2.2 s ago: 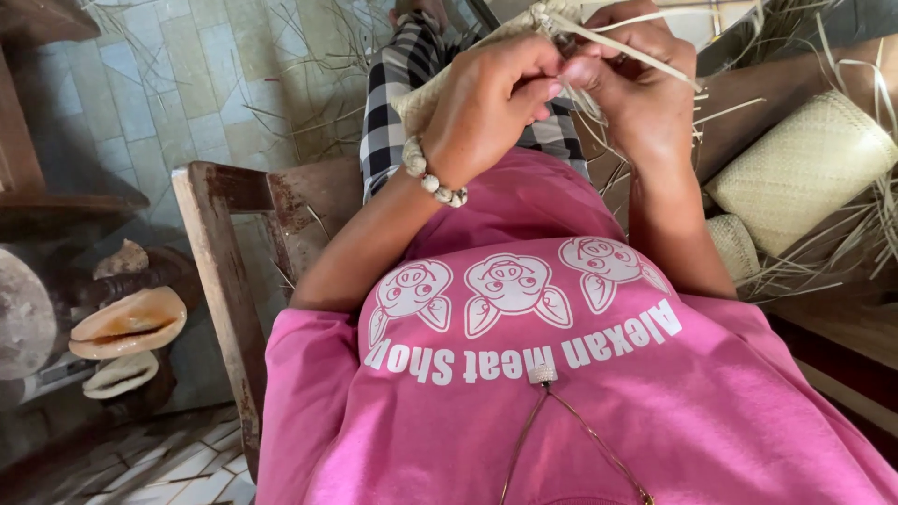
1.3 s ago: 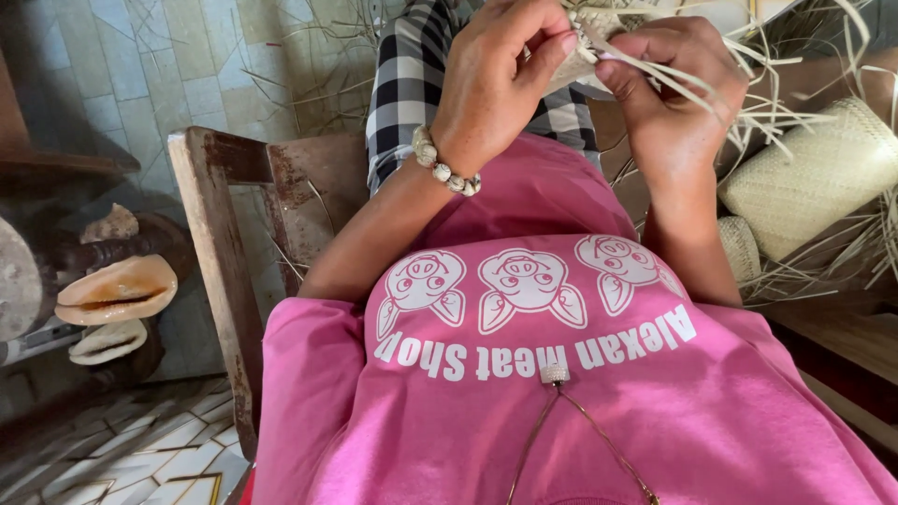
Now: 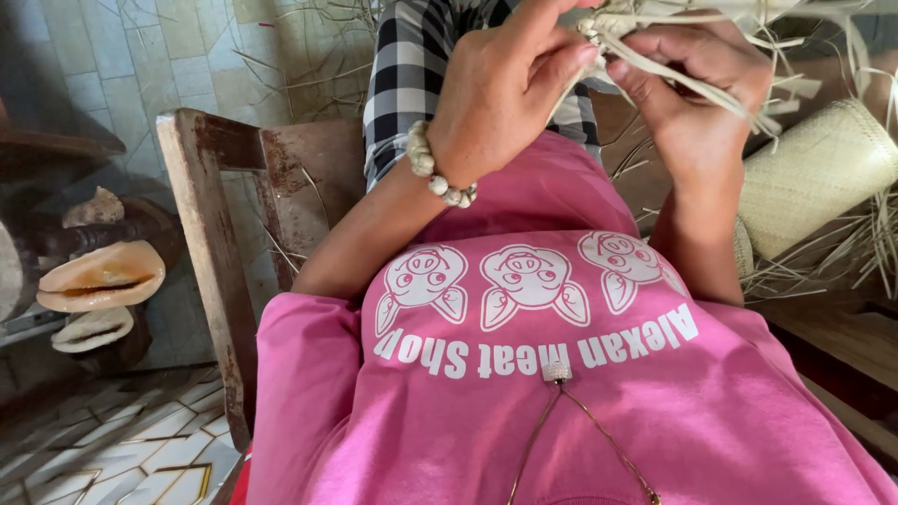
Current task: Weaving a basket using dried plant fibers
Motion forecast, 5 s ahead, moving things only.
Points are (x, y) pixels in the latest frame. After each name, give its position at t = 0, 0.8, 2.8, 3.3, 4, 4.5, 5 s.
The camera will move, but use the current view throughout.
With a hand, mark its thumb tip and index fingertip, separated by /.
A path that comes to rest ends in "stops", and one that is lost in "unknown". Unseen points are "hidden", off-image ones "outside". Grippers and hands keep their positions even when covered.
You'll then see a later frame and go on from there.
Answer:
unfinished woven fiber basket: (596, 49) (554, 77) (560, 75) (569, 83) (578, 81) (572, 91) (574, 90)
small purple-handled weaving tool: hidden hidden hidden hidden (741, 56) (705, 50) (719, 25)
left hand: (591, 49)/(589, 3) outside/(569, 15) (539, 7)/outside (563, 24)/(565, 14) outside (585, 6)/outside (595, 17)/outside
right hand: (602, 54)/(620, 49) (658, 29)/outside unknown

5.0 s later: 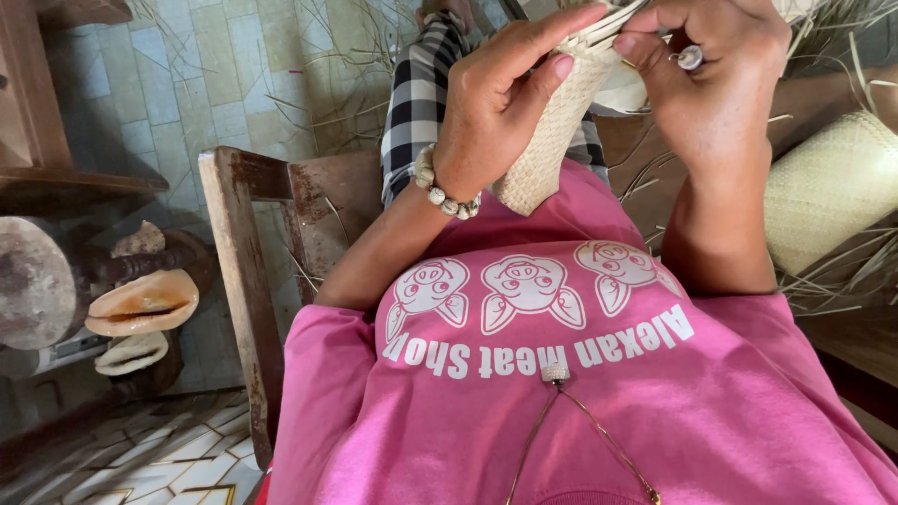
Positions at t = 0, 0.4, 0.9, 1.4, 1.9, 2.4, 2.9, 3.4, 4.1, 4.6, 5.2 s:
unfinished woven fiber basket: (558, 119) (561, 120) (562, 119) (567, 121) (563, 132) (560, 135) (562, 135) (563, 137) (558, 152) (557, 122) (565, 116)
small purple-handled weaving tool: (688, 58) (686, 63) (705, 58) (725, 63) (703, 63) (704, 60) (700, 56) (719, 38) (701, 63) (716, 31) (720, 74)
left hand: (567, 57)/(593, 10) (565, 53)/(597, 19) (576, 61)/(586, 22) (579, 58)/(596, 13) (592, 63)/(609, 29) (574, 67)/(593, 39) (577, 60)/(597, 34) (585, 71)/(587, 41) (588, 62)/(612, 39) (575, 49)/(580, 19) (554, 40)/(585, 40)
right hand: (621, 26)/(630, 37) (613, 27)/(627, 41) (618, 28)/(636, 38) (648, 23)/(673, 11) (628, 28)/(648, 32) (633, 24)/(651, 26) (614, 26)/(635, 25) (645, 1)/(662, 16) (612, 33)/(632, 32) (639, 0)/(653, 21) (666, 41)/(651, 18)

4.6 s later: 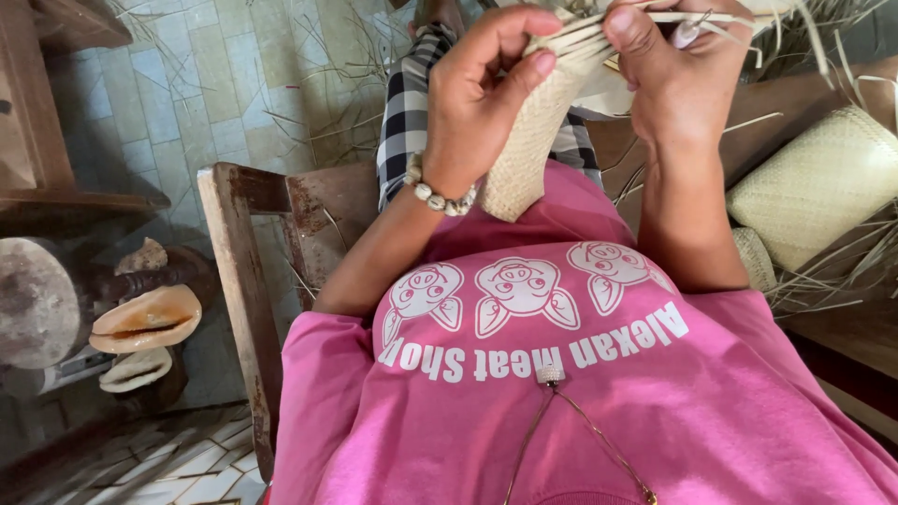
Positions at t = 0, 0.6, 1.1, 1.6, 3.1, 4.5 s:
unfinished woven fiber basket: (537, 126) (545, 120) (538, 88) (519, 112) (517, 136) (522, 162)
small purple-handled weaving tool: (686, 34) (693, 75) (670, 77) (788, 124) hidden hidden
left hand: (550, 56)/(553, 27) (528, 47)/(559, 47) (537, 31)/(571, 18) (537, 51)/(561, 38) (561, 61)/(578, 52) (552, 74)/(563, 67)
right hand: (610, 7)/(627, 26) (640, 45)/(623, 24) (613, 45)/(617, 51) (680, 154)/(702, 130) (620, 88)/(584, 53) (592, 78)/(598, 69)

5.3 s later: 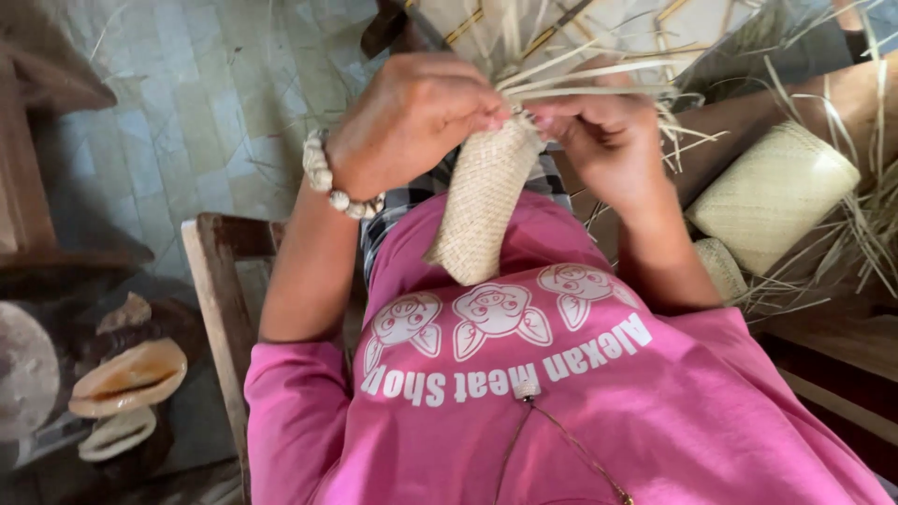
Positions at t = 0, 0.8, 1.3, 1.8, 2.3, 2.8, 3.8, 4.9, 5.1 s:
unfinished woven fiber basket: (487, 189) (517, 84) (508, 83) (493, 147) (507, 120) (503, 135) (500, 140) (504, 114) (501, 137)
small purple-handled weaving tool: hidden hidden hidden (535, 112) (548, 118) (543, 124) (538, 133) (538, 143) (548, 141)
left hand: (509, 121)/(498, 119) (523, 128)/(510, 141) (537, 118)/(562, 97) (494, 92)/(497, 87) (487, 127)/(497, 128) (493, 121)/(489, 125) (479, 130)/(479, 135) (505, 131)/(495, 133) (482, 136)/(493, 130)
right hand: (538, 119)/(535, 111) (550, 110)/(560, 93) (542, 105)/(540, 129) (518, 119)/(533, 100) (530, 112)/(541, 103) (522, 118)/(533, 111) (513, 130)/(526, 123) (506, 138)/(513, 131) (502, 139)/(517, 127)

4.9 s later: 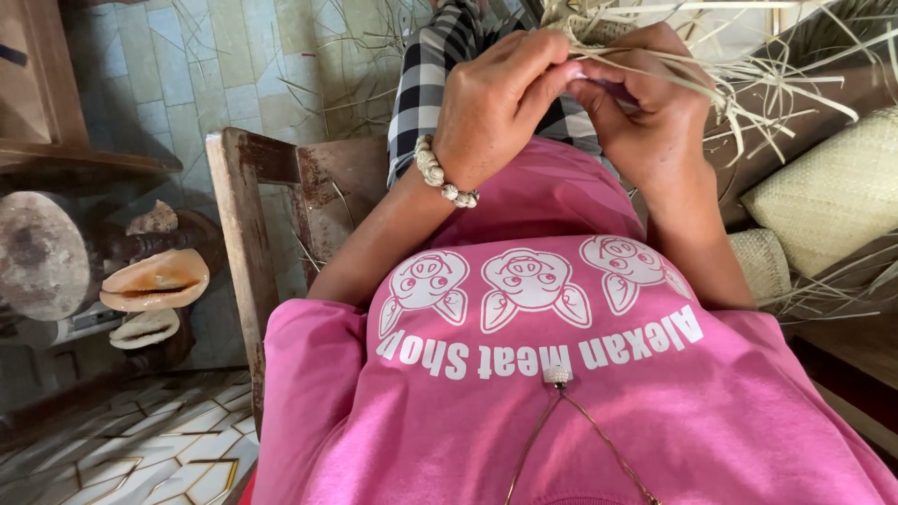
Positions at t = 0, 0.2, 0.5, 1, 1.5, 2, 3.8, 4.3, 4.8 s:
unfinished woven fiber basket: (572, 42) (563, 72) (554, 88) (517, 107) (517, 114) (506, 127) (482, 114) (477, 112) (504, 101)
small purple-handled weaving tool: (606, 84) (619, 83) (626, 91) (626, 70) (631, 63) (637, 55) hidden hidden hidden
left hand: (571, 64)/(558, 65) (541, 67)/(557, 60) (550, 85)/(528, 33) (557, 74)/(548, 66) (568, 59)/(557, 53) (552, 71)/(504, 82) (492, 48)/(452, 76) (483, 42)/(450, 67) (483, 17)/(460, 18)
right hand: (568, 74)/(579, 66) (564, 74)/(585, 62) (592, 70)/(588, 67) (574, 56)/(583, 50) (616, 46)/(583, 35) (626, 60)/(563, 48) unknown

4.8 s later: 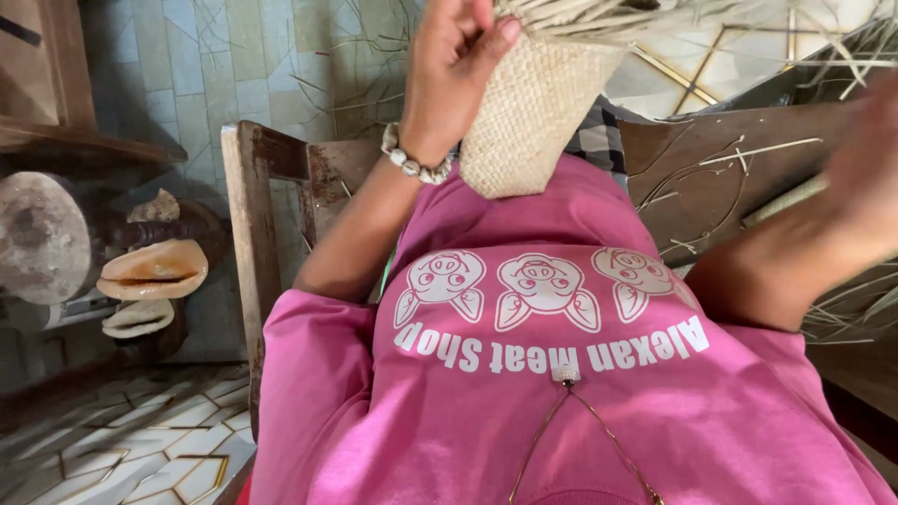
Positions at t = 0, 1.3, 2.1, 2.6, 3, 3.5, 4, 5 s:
unfinished woven fiber basket: (530, 107) (551, 135) (550, 142) (553, 151) (557, 152) (556, 154) (553, 153) (544, 140)
small purple-handled weaving tool: hidden hidden hidden hidden (702, 84) (683, 97) (677, 94) hidden
left hand: (516, 22)/(493, 22) (559, 57)/(583, 33) (553, 70)/(583, 48) (560, 96)/(618, 86) (562, 90)/(622, 62) (571, 86)/(624, 52) (571, 86)/(613, 41) (559, 78)/(550, 84)
right hand: (786, 87)/(803, 93) (610, 93)/(611, 71) (656, 60)/(630, 41) (632, 85)/(645, 52) (637, 67)/(647, 76) (618, 77)/(635, 72) (612, 80)/(628, 78) outside

